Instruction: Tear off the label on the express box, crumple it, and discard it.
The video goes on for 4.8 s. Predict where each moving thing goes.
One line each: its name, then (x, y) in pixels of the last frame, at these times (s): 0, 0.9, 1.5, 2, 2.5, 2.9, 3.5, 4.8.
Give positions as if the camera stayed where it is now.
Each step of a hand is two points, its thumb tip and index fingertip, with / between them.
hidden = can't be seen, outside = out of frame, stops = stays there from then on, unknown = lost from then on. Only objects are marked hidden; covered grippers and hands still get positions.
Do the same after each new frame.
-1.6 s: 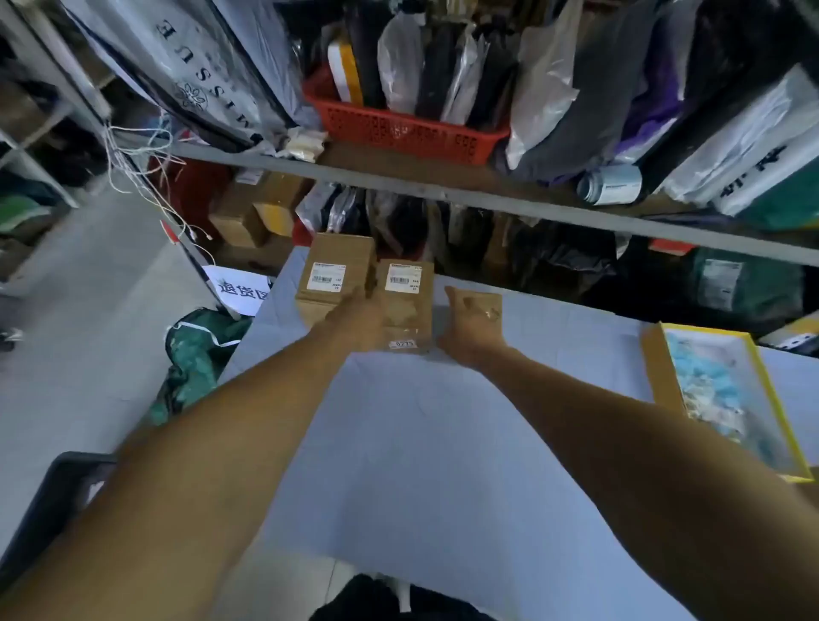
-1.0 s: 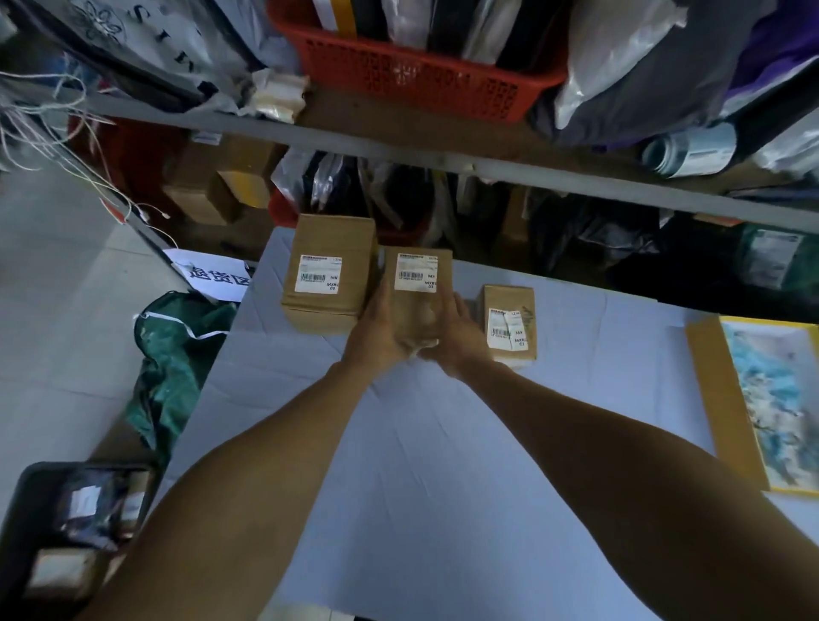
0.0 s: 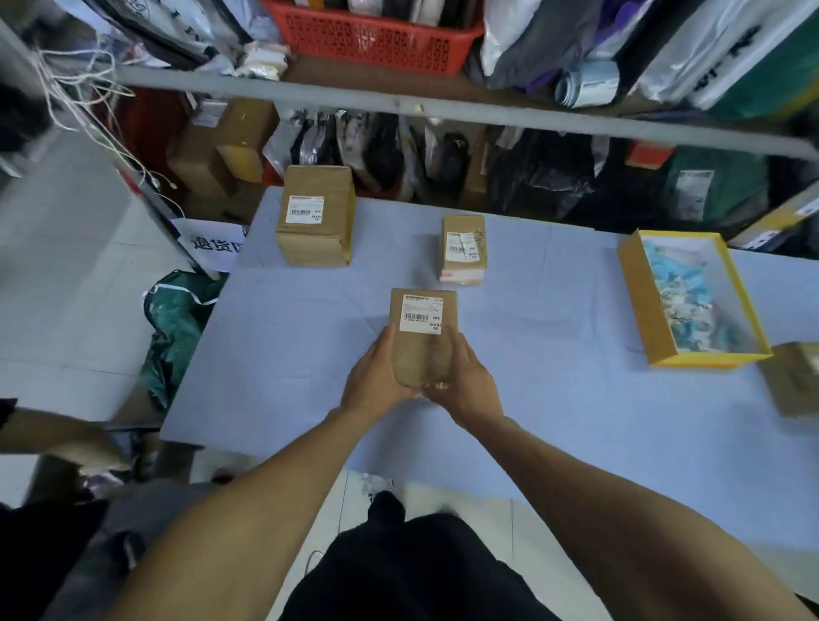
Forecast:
medium brown cardboard box: (422, 338) (473, 433) stops
white barcode shipping label: (421, 314) (472, 411) stops
left hand: (431, 394)/(399, 320) (481, 480)/(442, 407) (474, 444)/(454, 381) stops
right hand: (422, 388)/(446, 322) (491, 490)/(512, 430) (495, 409)/(495, 383) (496, 406)/(491, 387) stops

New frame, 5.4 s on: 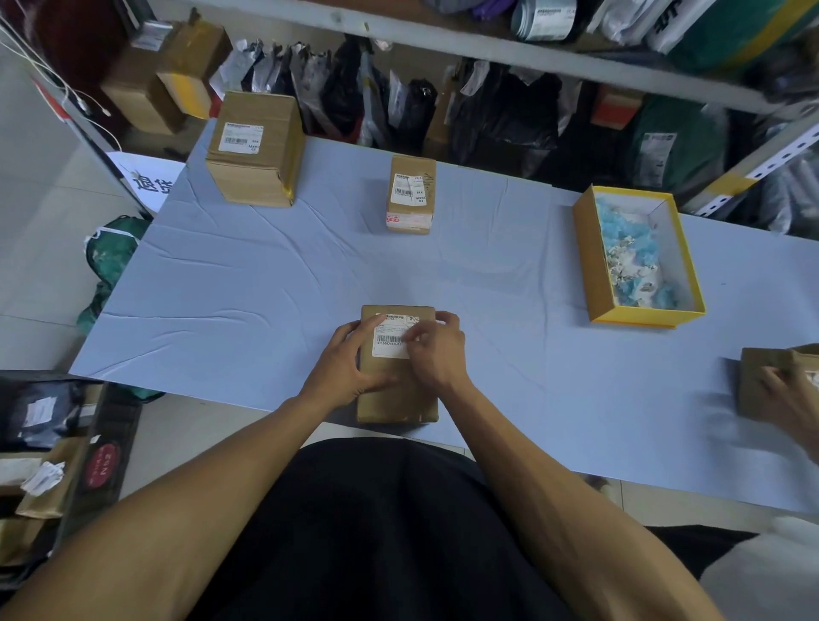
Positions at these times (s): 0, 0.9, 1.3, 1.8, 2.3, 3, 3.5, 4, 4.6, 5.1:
medium brown cardboard box: (398, 365) (399, 365) (399, 364) (399, 364) (400, 364) (398, 363) (396, 360) (397, 351) (383, 350) (392, 341)
white barcode shipping label: (393, 335) (396, 337) (396, 336) (395, 336) (397, 336) (395, 337) (398, 334) (400, 324) (408, 340) (408, 342)
small torn white label strip: hidden hidden hidden hidden hidden hidden (426, 298) (440, 273) (418, 281) (451, 283)
left hand: (396, 375)/(380, 314) (398, 375)/(381, 313) (398, 375)/(381, 313) (399, 376)/(380, 314) (399, 375)/(382, 313) (398, 374)/(380, 314) (396, 368)/(387, 307) (385, 347)/(376, 304) (396, 363)/(369, 312) (387, 352)/(393, 318)
right hand: (420, 339)/(406, 336) (423, 334)/(410, 320) (423, 329)/(412, 318) (420, 330)/(410, 324) (416, 332)/(413, 321) (415, 320)/(418, 328) (423, 317)/(430, 307) (399, 359)/(442, 284) (399, 386)/(422, 290) (411, 376)/(451, 295)

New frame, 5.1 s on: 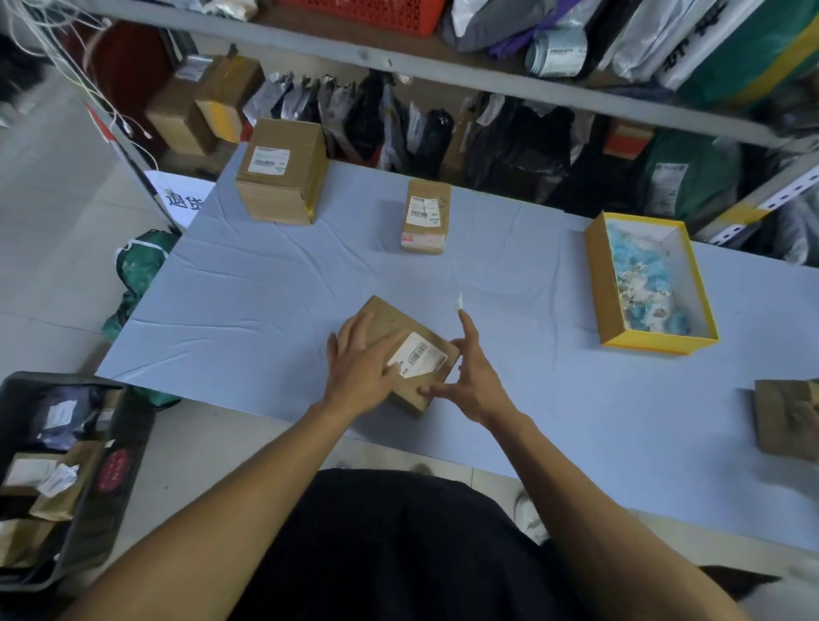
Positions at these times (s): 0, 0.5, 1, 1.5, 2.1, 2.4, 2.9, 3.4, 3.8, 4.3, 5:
left hand: (396, 366)/(403, 333) (411, 365)/(415, 331) (410, 366)/(412, 333) (412, 364)/(408, 343) (413, 335)/(410, 337) (415, 333)/(410, 338) (416, 340)/(412, 341) stops

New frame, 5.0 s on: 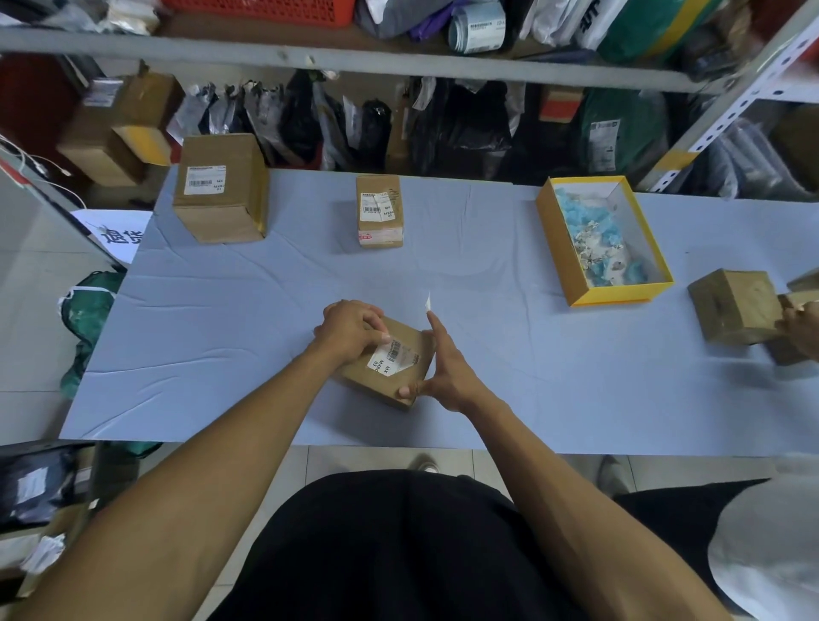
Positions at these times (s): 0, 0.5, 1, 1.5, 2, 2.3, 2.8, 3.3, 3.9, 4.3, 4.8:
white barcode shipping label: (390, 357) (388, 356) (386, 356) (384, 355) (382, 353) (381, 348) (394, 332) (356, 279) (360, 316) (372, 302) (373, 306)
small torn white label strip: (427, 302) (427, 303) (425, 304) (426, 304) (427, 304) (430, 305) (430, 305) (434, 295) (393, 290) (403, 298) (410, 302)
left hand: (390, 340)/(385, 341) (388, 337)/(383, 341) (384, 335)/(382, 338) (382, 334)/(380, 338) (380, 329)/(380, 336) (380, 326)/(378, 334) (378, 325)/(379, 327) (366, 362)/(343, 286) (362, 365)/(344, 314) (391, 392)/(356, 298) (367, 330)/(361, 301)
right hand: (395, 392)/(429, 315) (396, 393)/(428, 316) (395, 394)/(427, 318) (395, 391)/(426, 317) (396, 392)/(430, 317) (396, 392)/(431, 317) (399, 393)/(432, 318) (405, 386)/(431, 305) (371, 341)/(399, 295) (378, 392)/(409, 308) (407, 346)/(417, 305)

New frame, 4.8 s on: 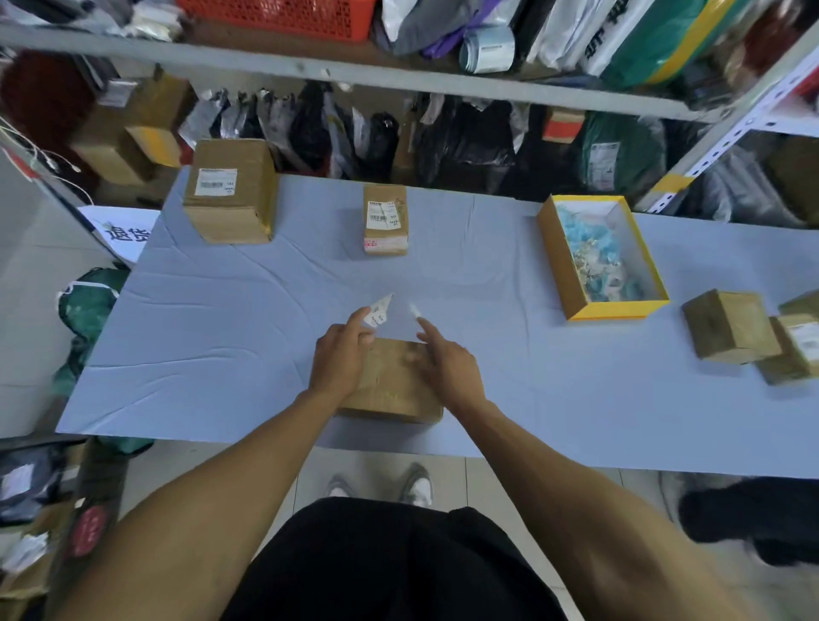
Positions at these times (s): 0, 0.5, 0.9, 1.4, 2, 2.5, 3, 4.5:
medium brown cardboard box: (392, 379) (396, 386) (399, 383) (388, 377) (383, 387) (381, 366) (388, 326) (388, 326)
white barcode shipping label: (377, 312) (435, 310) (422, 305) (378, 313) (356, 311) (374, 306) (379, 270) (414, 238)
small torn white label strip: (415, 310) (450, 310) (451, 299) (409, 307) (435, 307) (412, 308) (398, 270) hidden
left hand: (371, 336)/(366, 308) (424, 397)/(420, 308) (418, 358)/(409, 299) (380, 400)/(362, 313) (352, 346)/(343, 312) (363, 405)/(357, 304) (371, 275)/(370, 258) (406, 222)/(410, 216)
right hand: (411, 353)/(421, 313) (429, 358)/(453, 319) (434, 338)/(453, 309) (390, 399)/(418, 316) (422, 356)/(435, 316) (398, 409)/(415, 317) (404, 277)/(401, 272) (432, 229)/(428, 232)

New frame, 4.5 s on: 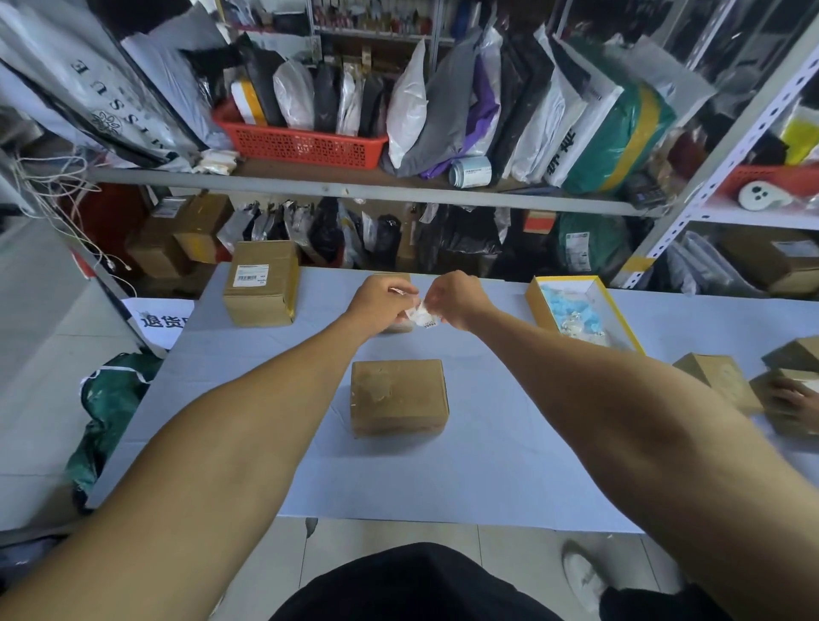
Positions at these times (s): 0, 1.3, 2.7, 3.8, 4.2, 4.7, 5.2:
white barcode shipping label: (420, 314) (405, 305) (446, 332) (597, 338) (612, 313) (607, 314) (593, 311)
left hand: (413, 301)/(416, 296) (410, 303)/(400, 301) (441, 344)/(441, 333) (575, 339)/(579, 340) (603, 314)/(607, 314) (604, 313)/(604, 311) (583, 334)/(571, 307)
right hand: (434, 305)/(431, 308) (405, 317)/(403, 299) (446, 331)/(454, 342) (629, 348)/(617, 344) (630, 316)/(617, 314) (621, 317)/(613, 315) (604, 318)/(597, 314)

